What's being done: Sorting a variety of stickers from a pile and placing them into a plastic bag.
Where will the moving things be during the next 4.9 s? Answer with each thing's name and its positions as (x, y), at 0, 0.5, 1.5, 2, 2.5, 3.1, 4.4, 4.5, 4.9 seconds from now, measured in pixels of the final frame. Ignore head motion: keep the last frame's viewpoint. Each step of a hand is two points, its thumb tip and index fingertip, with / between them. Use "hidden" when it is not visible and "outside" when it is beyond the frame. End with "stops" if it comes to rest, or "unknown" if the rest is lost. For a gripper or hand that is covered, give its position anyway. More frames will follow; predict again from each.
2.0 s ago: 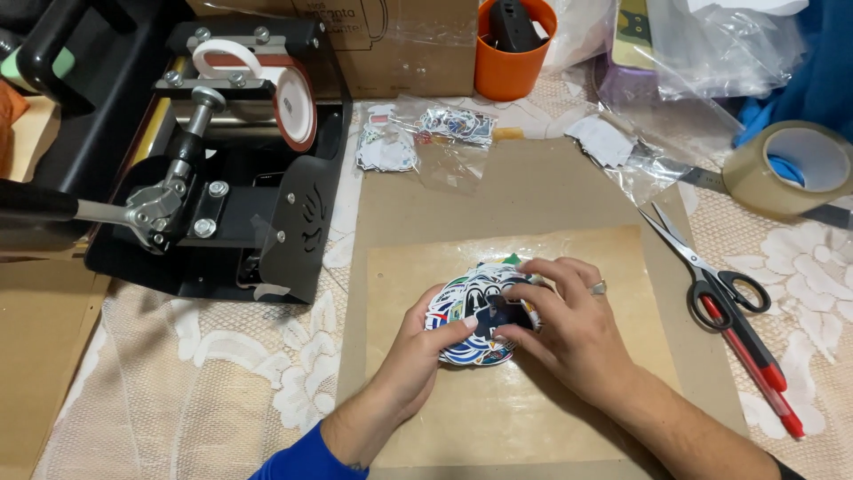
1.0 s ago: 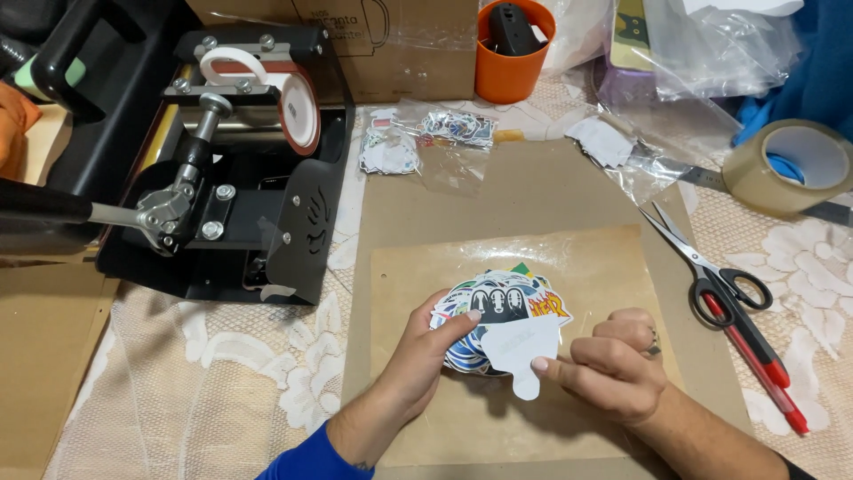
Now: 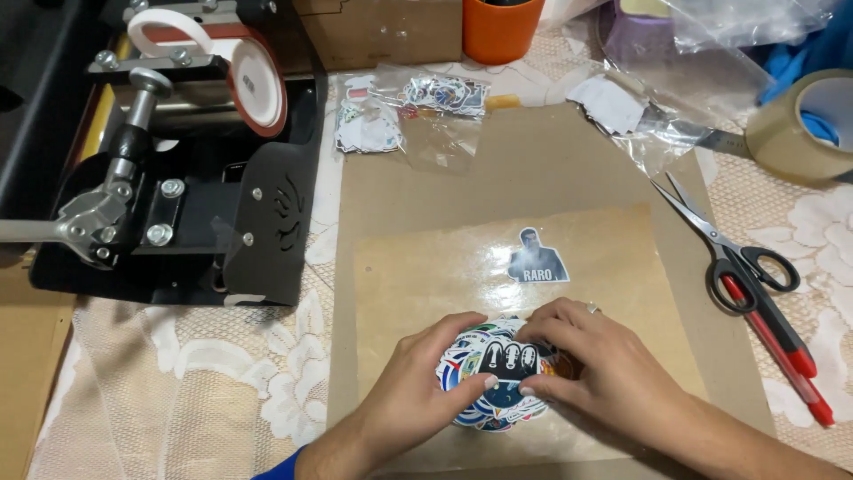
pile of assorted stickers: (496, 376) (494, 395) (492, 403) (492, 403) (492, 403) (493, 388) (487, 390) (488, 394) (474, 394)
black No-Face sticker with round backing sticker: (510, 361) (509, 354) (514, 333) (508, 340) (423, 232) (420, 244) stops
Thrasher flame logo sticker: hidden hidden (502, 402) (502, 402) (502, 402) (505, 394) (559, 213) (549, 183) (547, 164)
left hand: (492, 375)/(487, 320) (490, 357)/(482, 354) (473, 344)/(479, 336) (479, 347)/(487, 326) (410, 239)/(402, 216) (468, 440)/(493, 368) (477, 404)/(498, 361) (478, 403)/(499, 360) (481, 390)/(495, 363)
right hand: (523, 385)/(520, 338) (520, 376)/(521, 338) (548, 333)/(557, 340) (531, 345)/(547, 351) (537, 317)/(542, 319) (526, 423)/(521, 370) (591, 230)/(571, 248) (578, 192)/(573, 222) (523, 440)/(517, 371)

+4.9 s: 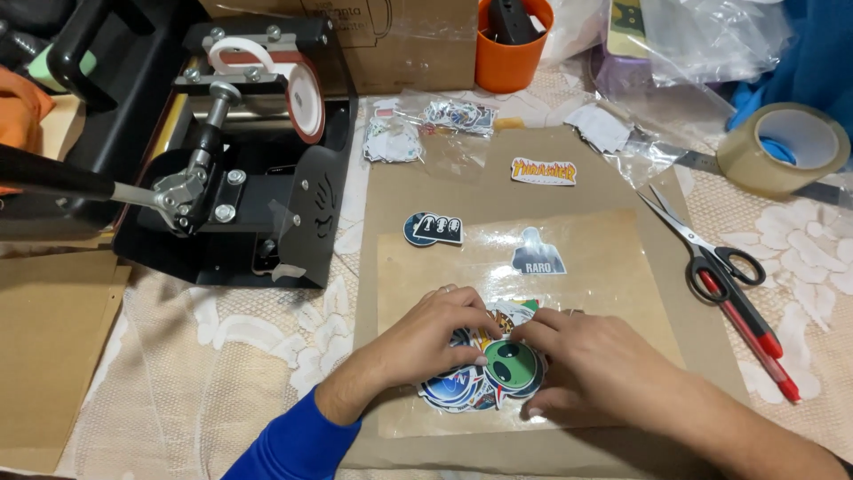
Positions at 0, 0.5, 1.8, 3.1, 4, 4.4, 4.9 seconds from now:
green alien sticker: (510, 364) (502, 344) (458, 271) (409, 209) (411, 230) (481, 268) (613, 240)
blue NASA sticker: hidden hidden (505, 301) (504, 297) (545, 177) stops
left hand: (487, 363)/(500, 340) (491, 356)/(505, 319) (465, 280)/(472, 278) (410, 215)/(401, 219) (424, 235)/(422, 227) (479, 282)/(468, 269) (448, 290)/(446, 284)
right hand: (524, 406)/(519, 348) (520, 367)/(508, 338) (526, 309)/(514, 292) (530, 301)/(524, 284) (565, 176)/(579, 167) (497, 278)/(497, 267) (625, 239)/(622, 220)

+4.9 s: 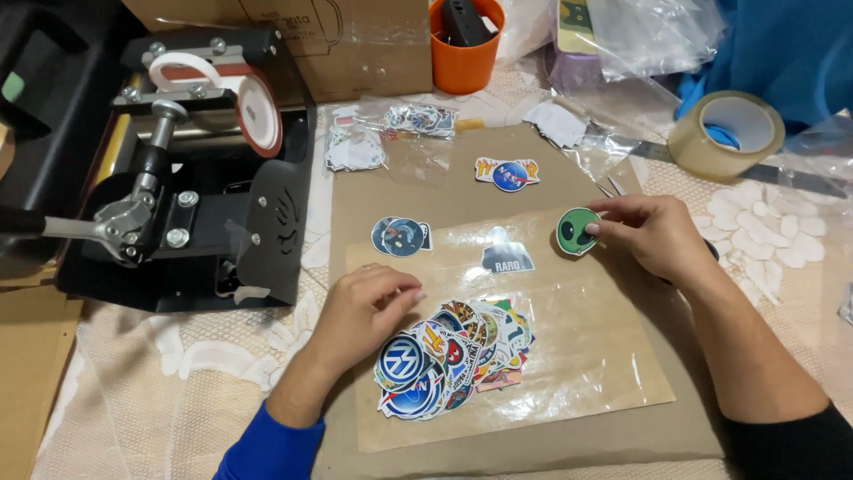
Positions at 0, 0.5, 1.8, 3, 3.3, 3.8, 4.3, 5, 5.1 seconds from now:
green alien sticker: (577, 231) (572, 239) (572, 239) (577, 239) (562, 247) (535, 249) stops
green illustrated sticker: hidden hidden (467, 354) (526, 257) (521, 278) (510, 267) stops
Volkswagen logo sticker: (401, 359) (401, 358) (422, 328) (508, 220) (503, 232) (488, 222) (498, 232) hidden hidden
Alfa Romeo logo sticker: hidden hidden hidden (615, 281) (615, 281) (604, 267) (564, 235) (505, 173) (503, 177)
left hand: (419, 294)/(417, 289) (391, 404)/(402, 338) (451, 334)/(449, 321) (526, 234)/(537, 209) (531, 252)/(545, 223) (510, 209)/(519, 193) (483, 243)/(496, 209) (415, 171)/(430, 165) (422, 216)/(438, 200)
right hand: (589, 229)/(585, 211) (484, 370)/(481, 333) (483, 378)/(470, 327) (581, 258)/(589, 220) (579, 238)/(578, 235) (590, 206)/(571, 216) (580, 244)/(576, 202) (516, 175)/(518, 153) (518, 184)/(521, 153)

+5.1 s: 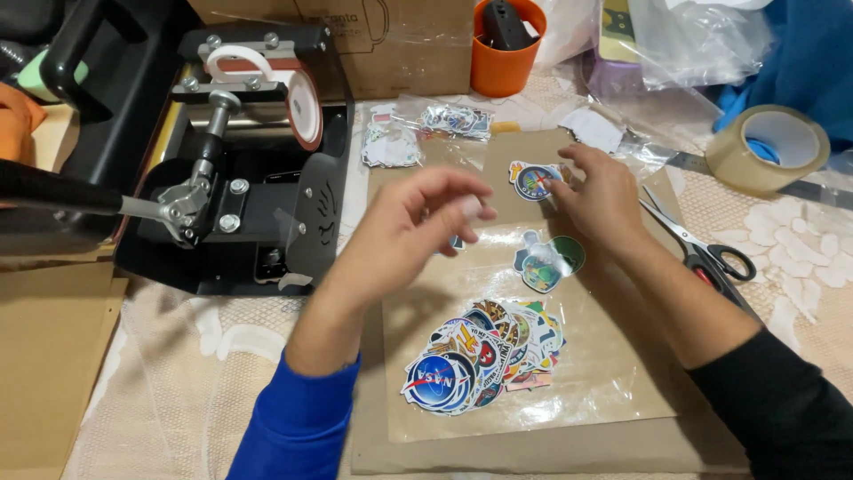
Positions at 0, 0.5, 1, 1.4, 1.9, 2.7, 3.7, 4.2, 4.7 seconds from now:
bunch of round NASA stickers: (437, 381) (438, 380) (453, 370) (495, 337) (503, 274) (540, 192) (542, 200) (544, 194) (536, 194)
left hand: (473, 213)/(487, 199) (439, 421)/(440, 348) (469, 406)/(461, 329) (523, 356)/(505, 313) (515, 280)/(517, 266) (506, 195)/(513, 190) (524, 200)/(525, 190) (526, 200)/(526, 185) (524, 202)/(513, 181)
right hand: (553, 188)/(558, 157) (473, 416)/(461, 368) (478, 393)/(473, 339) (521, 339)/(519, 301) (520, 279)/(523, 259) (546, 197)/(554, 180) (553, 200)/(550, 186) (561, 192)/(555, 183) (547, 200)/(554, 188)

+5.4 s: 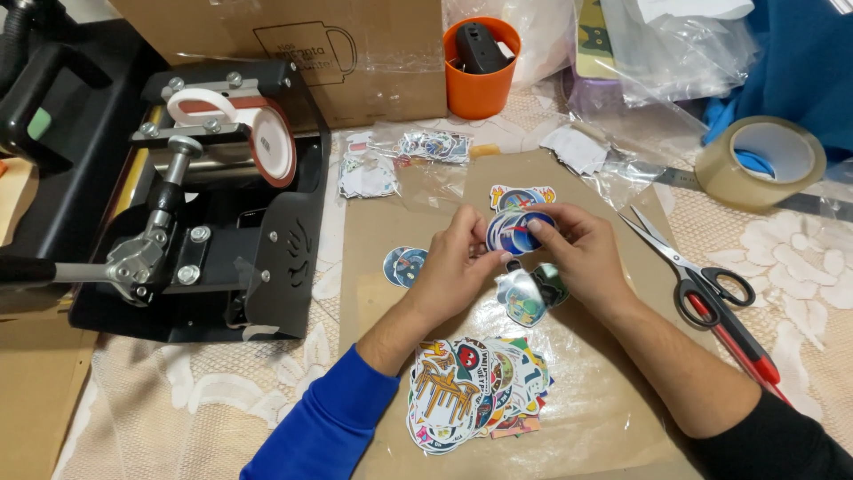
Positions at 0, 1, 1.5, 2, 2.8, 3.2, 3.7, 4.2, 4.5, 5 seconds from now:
pile of assorted stickers: (477, 392) (460, 395) (477, 414) (479, 435) stops
bunch of round NASA stickers: (517, 233) (509, 215) stops
orange torii gate and green sticker bunch: (444, 392) (442, 404) (460, 393) (491, 361) (490, 381) (482, 382) (480, 388) (485, 395) (492, 369) (478, 372)
left hand: (500, 251)/(482, 238) (441, 454)/(444, 341) (463, 443)/(456, 340) (485, 371)/(469, 315) (473, 385)/(474, 357) (461, 370)/(467, 359) (462, 390)/(468, 389) (464, 388)/(475, 401) (464, 378)/(466, 379) (453, 359)/(446, 336)
right hand: (529, 221)/(525, 203) (474, 427)/(465, 371) (492, 407)/(474, 355) (511, 350)/(508, 327) (510, 358)/(498, 355) (509, 386)/(501, 366) (515, 384)/(496, 372) (508, 366)/(497, 364) (523, 342)/(514, 339) (508, 362)/(497, 359)

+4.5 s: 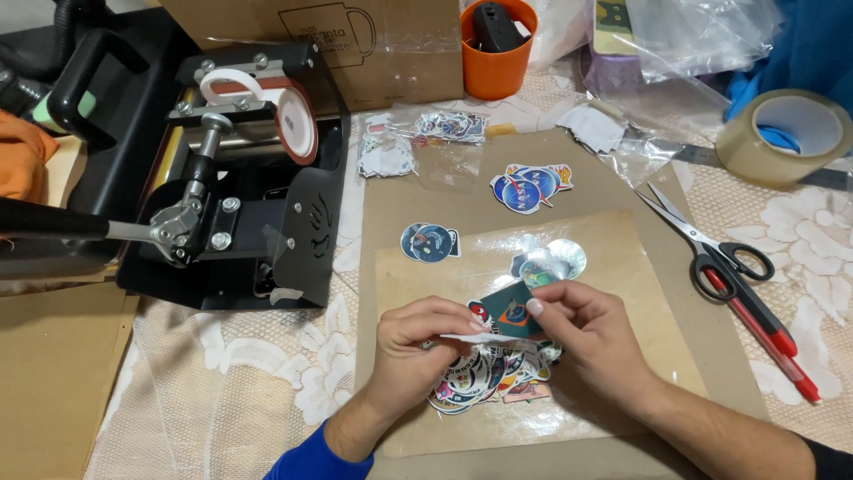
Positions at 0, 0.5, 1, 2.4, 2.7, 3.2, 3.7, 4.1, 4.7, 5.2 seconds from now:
pile of assorted stickers: (490, 371) (490, 371) (490, 371) (490, 371) (490, 371) (479, 366) (489, 353) (493, 341) (489, 333) (507, 359)
orange torii gate and green sticker bunch: (501, 320) (489, 324) (488, 327) (651, 250) stops
orange torii gate sticker: hidden hidden hidden (492, 379) (630, 236) (652, 227) stops
left hand: (475, 336)/(477, 334) (465, 321)/(459, 299) (477, 322)/(467, 300) (470, 386)/(459, 367) (432, 336)/(434, 317) (443, 428)/(452, 307) (499, 422)/(480, 307) (517, 423)/(484, 304) (502, 397)/(493, 331) (516, 438)/(491, 331)
right hand: (533, 307)/(524, 305) (519, 325)/(508, 323) (517, 326)/(496, 318) (509, 410)/(500, 362) (639, 248)/(654, 203) (578, 300)/(586, 254) (501, 388)/(522, 292) (486, 361)/(502, 297) (477, 365)/(485, 305) (488, 369)/(486, 331)

